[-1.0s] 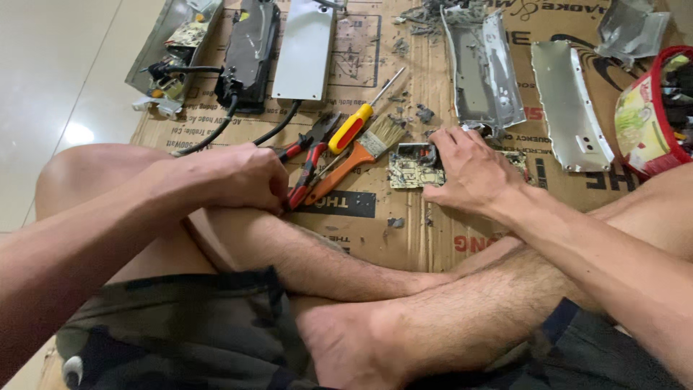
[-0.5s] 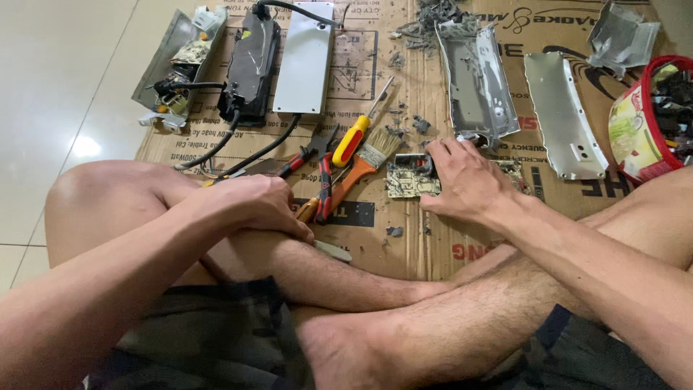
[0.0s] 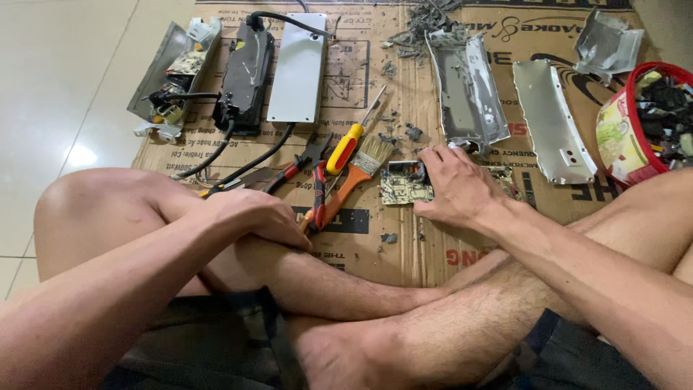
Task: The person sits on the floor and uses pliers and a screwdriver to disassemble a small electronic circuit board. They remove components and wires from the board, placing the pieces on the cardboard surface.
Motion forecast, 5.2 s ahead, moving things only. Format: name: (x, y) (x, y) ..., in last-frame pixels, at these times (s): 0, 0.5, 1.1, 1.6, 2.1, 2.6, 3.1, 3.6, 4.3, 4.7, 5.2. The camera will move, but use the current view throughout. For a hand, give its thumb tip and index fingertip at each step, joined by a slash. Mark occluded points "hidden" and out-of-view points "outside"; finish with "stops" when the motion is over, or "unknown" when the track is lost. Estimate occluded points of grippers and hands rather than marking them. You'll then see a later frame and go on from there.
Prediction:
knife with orange-yellow handle: (310, 244) (305, 232) (314, 209) (321, 210) (315, 208) (313, 211) stops
small cream circuit board: (446, 183) (453, 186) (460, 200) (456, 201) (455, 202) stops
left hand: (318, 246)/(283, 234) (327, 252)/(296, 250) (353, 209)/(349, 210) (355, 212)/(347, 225) (352, 203)/(342, 215) (356, 202)/(339, 210) (362, 206)/(343, 212) (367, 209)/(343, 217) (363, 200)/(338, 213) (367, 201)/(337, 217) (364, 208)/(339, 215)
right hand: (413, 204)/(422, 164) (418, 214)/(433, 167) (430, 229)/(429, 185) (423, 233)/(422, 188) (421, 230)/(423, 190) (421, 228)/(417, 188) (419, 226)/(415, 187) (419, 229)/(415, 189) (419, 229)/(414, 188) stops

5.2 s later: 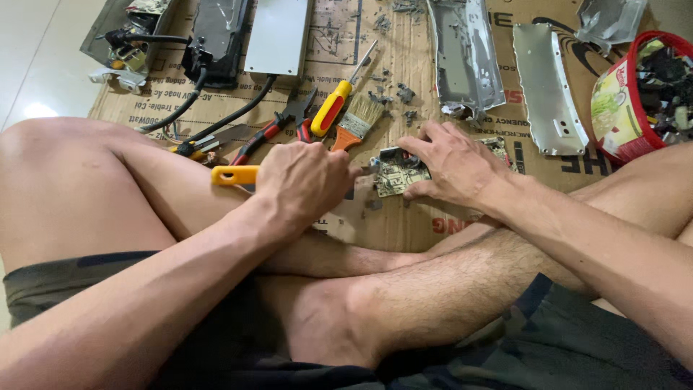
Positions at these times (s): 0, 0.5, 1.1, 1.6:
knife with orange-yellow handle: (293, 173) (299, 175) (291, 160) (292, 157)
left hand: (349, 169)/(321, 176) (347, 170)/(334, 176) (344, 155)/(331, 159) (342, 152)/(327, 155)

